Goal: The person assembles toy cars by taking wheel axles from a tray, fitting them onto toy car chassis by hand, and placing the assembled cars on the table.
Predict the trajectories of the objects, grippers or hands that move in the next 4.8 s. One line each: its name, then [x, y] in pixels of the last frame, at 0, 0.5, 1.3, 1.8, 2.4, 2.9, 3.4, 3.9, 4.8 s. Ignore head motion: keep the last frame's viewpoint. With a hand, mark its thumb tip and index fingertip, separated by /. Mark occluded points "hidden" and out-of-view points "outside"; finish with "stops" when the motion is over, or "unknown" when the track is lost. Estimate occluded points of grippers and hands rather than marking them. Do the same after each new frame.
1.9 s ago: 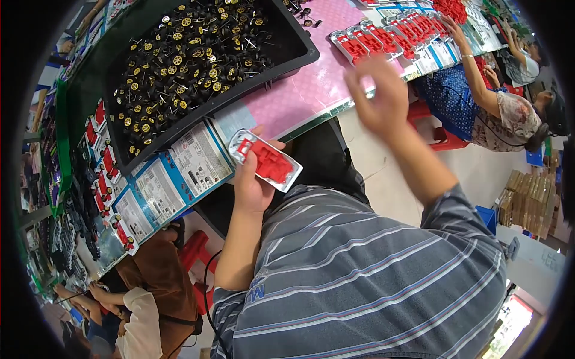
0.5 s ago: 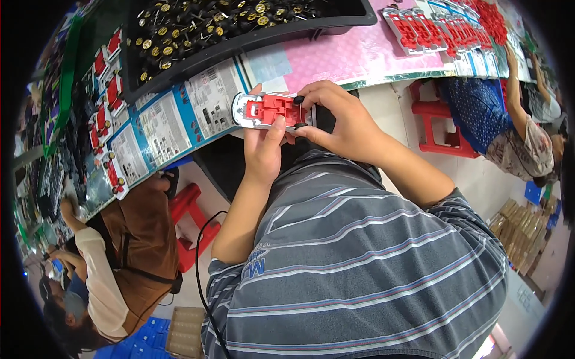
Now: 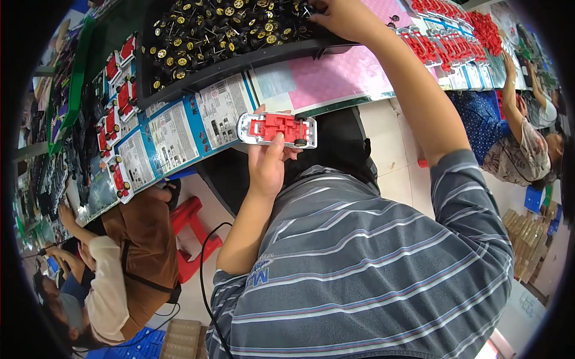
red and white toy car chassis: [277, 129] [265, 132] [234, 139] [127, 173] [120, 174] [122, 179] stops
red and white toy car chassis: [411, 46] [411, 46] [411, 46] [411, 46] [411, 46] [399, 55] [329, 140] [295, 139] [287, 157]
red and white toy car chassis: [423, 48] [423, 48] [423, 48] [423, 48] [423, 48] [423, 48] [418, 44] [409, 49] [409, 49]
axle with two black wheels: [301, 130] [290, 132] [256, 139] [137, 175] [131, 183] [125, 192] stops
axle with two black wheels: [308, 11] [320, 27] [214, 137] [112, 169] [116, 167] stops
axle with two black wheels: hidden hidden hidden hidden hidden [395, 22] [395, 22] [389, 21] [312, 141]
left hand: [278, 135]/[264, 108] [274, 137]/[260, 111] [235, 143]/[241, 126] [116, 178]/[121, 170] [110, 178]/[110, 188] [262, 135]/[260, 131] [321, 136]/[328, 121] [279, 141]/[286, 117] [281, 164]/[304, 134]
right hand: [315, 13]/[317, 7] [318, 42]/[328, 36] [314, 76]/[320, 69] [324, 72]/[328, 68] [357, 80]/[357, 75] [407, 85]/[404, 74] [403, 51]/[410, 39] [380, 27]/[393, 14] [319, 168]/[310, 117]

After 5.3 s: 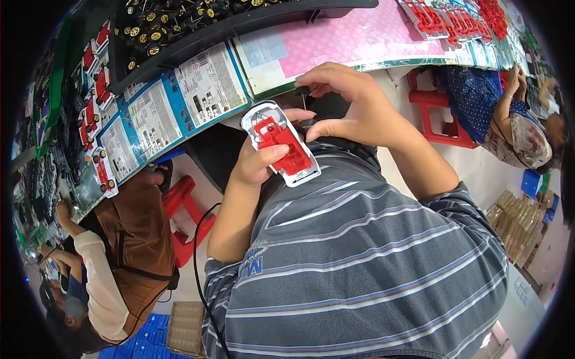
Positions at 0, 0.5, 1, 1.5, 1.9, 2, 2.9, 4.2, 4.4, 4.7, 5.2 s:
red and white toy car chassis: [280, 144] [280, 144] [278, 141] [275, 138] [281, 139] [280, 137] [265, 119] [265, 118] [263, 120] [273, 113] [270, 121]
axle with two black wheels: [305, 107] [301, 111] [298, 109] [296, 107] [301, 107] [299, 106] [297, 121] [292, 120] [289, 121] [304, 110] [295, 126]
axle with two black wheels: hidden hidden hidden hidden hidden hidden hidden outside [280, 13] [263, 100] [248, 116]
left hand: [280, 151]/[301, 115] [282, 154]/[308, 123] [280, 145]/[302, 115] [278, 141]/[296, 111] [286, 143]/[305, 114] [284, 141]/[304, 113] [267, 118]/[268, 92] [268, 116]/[268, 96] [269, 118]/[266, 96] [286, 120]/[282, 98] [280, 123]/[279, 103]
right hand: [312, 136]/[300, 84] [305, 106]/[301, 94] [308, 100]/[304, 92] [310, 98]/[304, 89] [306, 96]/[309, 92] [306, 97]/[311, 94] [303, 147]/[295, 99] outside outside [282, 119]/[274, 93] [274, 94]/[274, 62]

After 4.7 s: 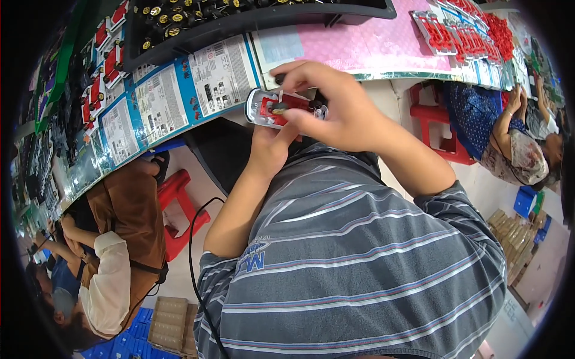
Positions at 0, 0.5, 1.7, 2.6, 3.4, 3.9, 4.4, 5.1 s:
red and white toy car chassis: [286, 109] [282, 118] [124, 136] [109, 149] stops
red and white toy car chassis: [433, 32] [433, 32] [433, 32] [433, 34] [344, 115] [335, 103] [305, 127] [277, 138]
axle with two black wheels: [316, 109] [307, 124] [134, 143] [111, 162] stops
axle with two black wheels: [279, 94] [260, 110] [112, 128] [106, 132] stops
left hand: [297, 118]/[294, 97] [291, 121]/[290, 102] [110, 129]/[114, 131] [194, 112]/[180, 104] [350, 144]/[358, 117] [330, 119]/[338, 102] [305, 130]/[316, 93] [275, 135]/[285, 95]
right hand: [296, 115]/[291, 89] [290, 91]/[293, 60] [350, 43]/[351, 40] [429, 56]/[432, 48] [389, 12]/outside [370, 13]/[368, 0] [377, 15]/[374, 4] [376, 34]/[383, 29]

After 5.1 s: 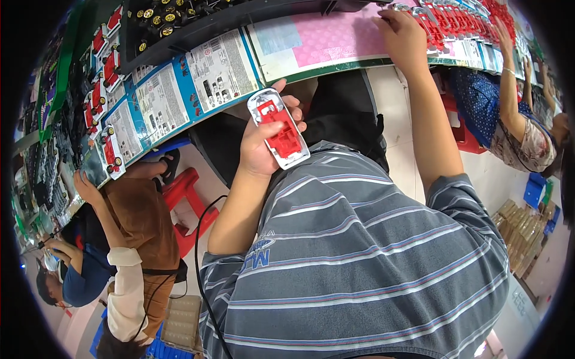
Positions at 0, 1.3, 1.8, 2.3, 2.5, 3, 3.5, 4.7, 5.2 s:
red and white toy car chassis: [279, 128] [274, 110] [266, 109] [254, 110] [259, 108] [267, 117] [278, 113] [111, 156] [104, 161]
axle with two black wheels: hidden [300, 116] [293, 113] [279, 111] [284, 111] [294, 121] [307, 123] [120, 165] [114, 168]
axle with two black wheels: hidden hidden hidden hidden hidden hidden [269, 100] [100, 147] [99, 147]
left hand: [277, 125]/[286, 85] [272, 103]/[273, 84] [261, 101]/[262, 83] [253, 102]/[254, 86] [263, 102]/[261, 85] [279, 109]/[273, 91] [292, 111]/[291, 97] [106, 154]/[108, 152] [101, 167]/[93, 173]
right hand: [376, 19]/[383, 15] [295, 138]/[296, 102] [309, 77]/[310, 43] [296, 121]/[293, 82] [309, 9]/outside outside [288, 112]/[290, 87] [329, 35]/[332, 31] [405, 49]/[413, 37]

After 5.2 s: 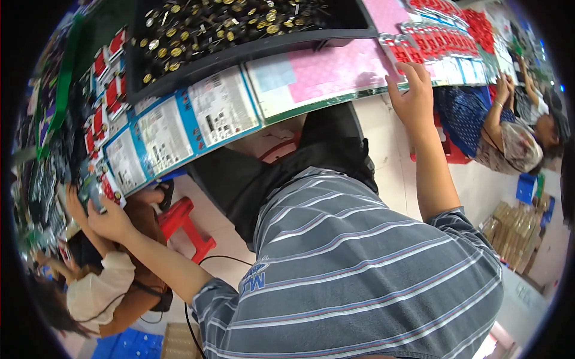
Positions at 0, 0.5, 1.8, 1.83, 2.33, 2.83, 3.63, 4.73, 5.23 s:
red and white toy car chassis: [398, 55] [382, 86] [301, 143] [301, 143] [297, 150] [286, 149] [289, 139] [286, 142] [204, 157]
axle with two black wheels: hidden hidden hidden hidden hidden [387, 45] [304, 138] hidden [231, 156]
axle with two black wheels: hidden hidden hidden hidden hidden hidden hidden [271, 139] [183, 145]
left hand: [103, 192]/[94, 197] [297, 140]/[303, 129] [283, 138]/[288, 129] [283, 136]/[289, 127] [286, 141]/[292, 131] [284, 147]/[279, 126] [288, 139]/[285, 122] [308, 156]/[298, 135] [204, 158]/[199, 136]
right hand: [390, 79]/[397, 67] [393, 120]/[394, 107] outside outside outside [389, 46]/[387, 39] [330, 24]/[335, 14] [278, 162]/[282, 138] [352, 83]/[353, 81]

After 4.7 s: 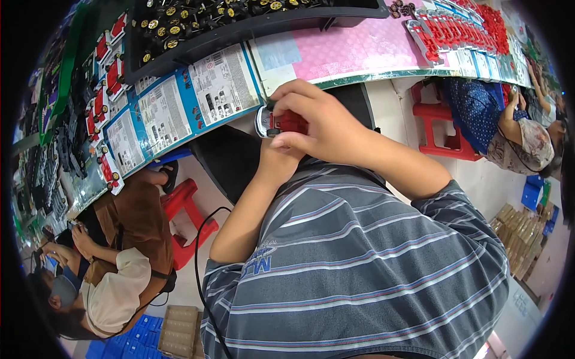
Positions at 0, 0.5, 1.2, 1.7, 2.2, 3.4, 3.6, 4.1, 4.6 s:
red and white toy car chassis: [287, 121] [207, 132] [218, 129] [258, 133] [265, 133] [251, 129] [250, 130] stops
axle with two black wheels: hidden [230, 137] [238, 139] hidden hidden [281, 136] stops
axle with two black wheels: [272, 118] [181, 126] [194, 116] [238, 113] [245, 115] [288, 138] [289, 140] stops
left hand: [312, 139]/[302, 117] [202, 138]/[198, 116] [210, 138]/[209, 112] [259, 142]/[251, 105] [267, 145]/[259, 110] [253, 135]/[237, 111] [252, 138]/[236, 113] [254, 141]/[236, 113] [256, 144]/[235, 116]
right hand: [279, 143]/[284, 117] [360, 63]/[362, 62] [346, 75]/[347, 73] [251, 126]/[249, 103] [251, 130]/[248, 95] [294, 159]/[290, 116] [295, 160]/[290, 119] stops

